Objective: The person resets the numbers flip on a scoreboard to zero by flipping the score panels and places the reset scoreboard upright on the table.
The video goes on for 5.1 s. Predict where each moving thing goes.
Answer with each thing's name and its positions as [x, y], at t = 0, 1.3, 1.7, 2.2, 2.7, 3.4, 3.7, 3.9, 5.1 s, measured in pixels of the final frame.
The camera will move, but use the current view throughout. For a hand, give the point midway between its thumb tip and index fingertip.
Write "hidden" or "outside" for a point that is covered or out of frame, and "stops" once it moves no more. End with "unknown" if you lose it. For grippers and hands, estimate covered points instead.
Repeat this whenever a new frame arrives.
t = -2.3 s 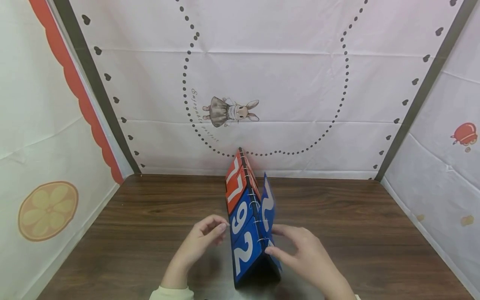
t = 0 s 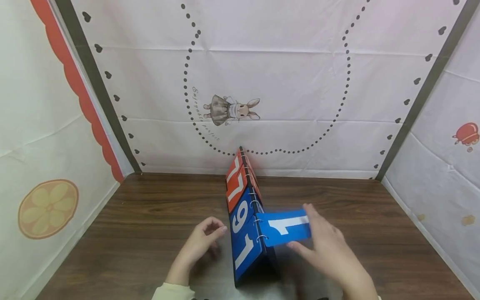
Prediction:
blue score card 1/0: [285, 227] [224, 236] [232, 247] [237, 243] [261, 256] stops
blue score card 9/8: hidden hidden hidden hidden [276, 217] [275, 213] [288, 198] [293, 185] [247, 180]
right hand: [284, 222] [243, 243] [246, 245] [251, 256] unknown

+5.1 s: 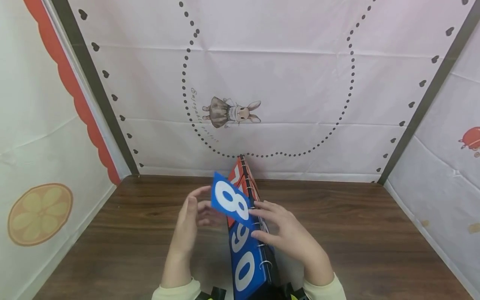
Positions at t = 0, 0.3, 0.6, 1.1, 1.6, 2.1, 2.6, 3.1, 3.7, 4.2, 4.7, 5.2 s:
blue score card 9/8: [232, 201] [220, 218] [218, 227] [236, 239] stops
blue score card 8/7: hidden hidden hidden hidden [264, 234] [281, 201] [260, 197] [228, 202] [223, 208] [225, 203] [243, 200] [221, 217]
left hand: [195, 191] [188, 197] [188, 215] [217, 235] [221, 236] [213, 216] [234, 224] [213, 210] [188, 198] [211, 205] [229, 206] [196, 218]
right hand: [241, 221] [242, 223] [258, 220] [255, 233] [261, 233] [292, 195] [254, 216] [243, 224] [242, 226] [247, 223] [249, 221] [243, 225]

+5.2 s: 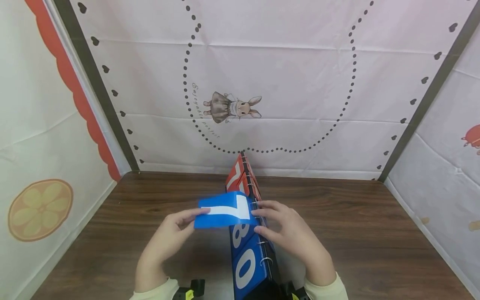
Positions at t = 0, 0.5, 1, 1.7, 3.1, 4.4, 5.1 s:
blue score card 8/7: [224, 211] [232, 227] [236, 230] [243, 229] [243, 229] hidden hidden
blue score card 7/6: hidden hidden hidden [267, 222] [257, 192] [226, 224] [238, 229]
left hand: [198, 214] [204, 226] [217, 229] [221, 232] [238, 218] [202, 214] [221, 224]
right hand: [245, 220] [248, 220] [258, 224] [262, 223] [250, 211] [261, 219] [256, 226]

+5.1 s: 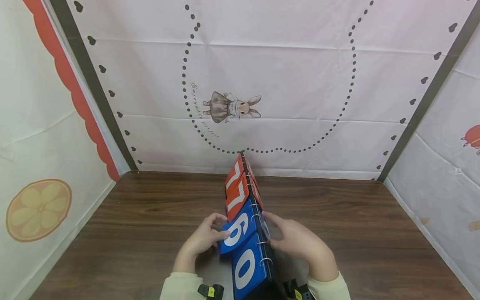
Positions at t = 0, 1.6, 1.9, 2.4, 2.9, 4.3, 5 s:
blue score card 6/5: hidden [281, 196] [281, 196] [229, 197] [222, 217] [242, 229] [241, 234]
left hand: [220, 224] [218, 214] [237, 217] [236, 217] [188, 199] [221, 224] [221, 216]
right hand: [255, 226] [283, 192] [272, 206] [244, 219] [243, 225] [255, 225] [265, 215]

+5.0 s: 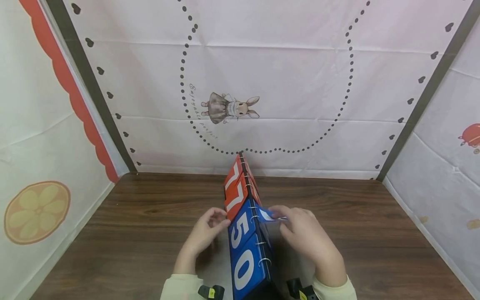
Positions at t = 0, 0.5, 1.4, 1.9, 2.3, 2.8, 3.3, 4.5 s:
blue score card 5/4: [267, 215] [275, 207] [250, 190] [220, 201] [218, 217] [225, 225] [237, 231] [238, 236]
left hand: [220, 217] [238, 216] [237, 216] [233, 215] unknown
right hand: [264, 215] [274, 200] [247, 216] [242, 220] [242, 219] [253, 212] [255, 224] [264, 220]

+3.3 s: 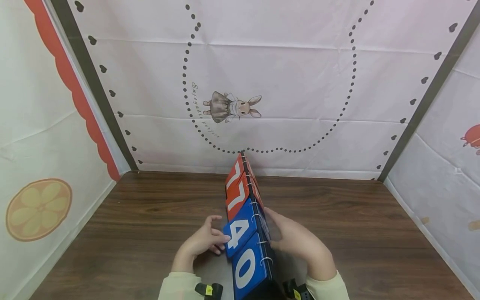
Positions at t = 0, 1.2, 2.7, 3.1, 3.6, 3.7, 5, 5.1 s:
blue score card 4/3: hidden [269, 215] [221, 207] [222, 220] [229, 225] [230, 225] [242, 229] [242, 229]
left hand: [216, 224] [219, 218] [226, 226] unknown
right hand: [256, 223] [265, 220] [244, 218] [243, 218] [260, 216] [259, 217] [260, 222] [261, 221]

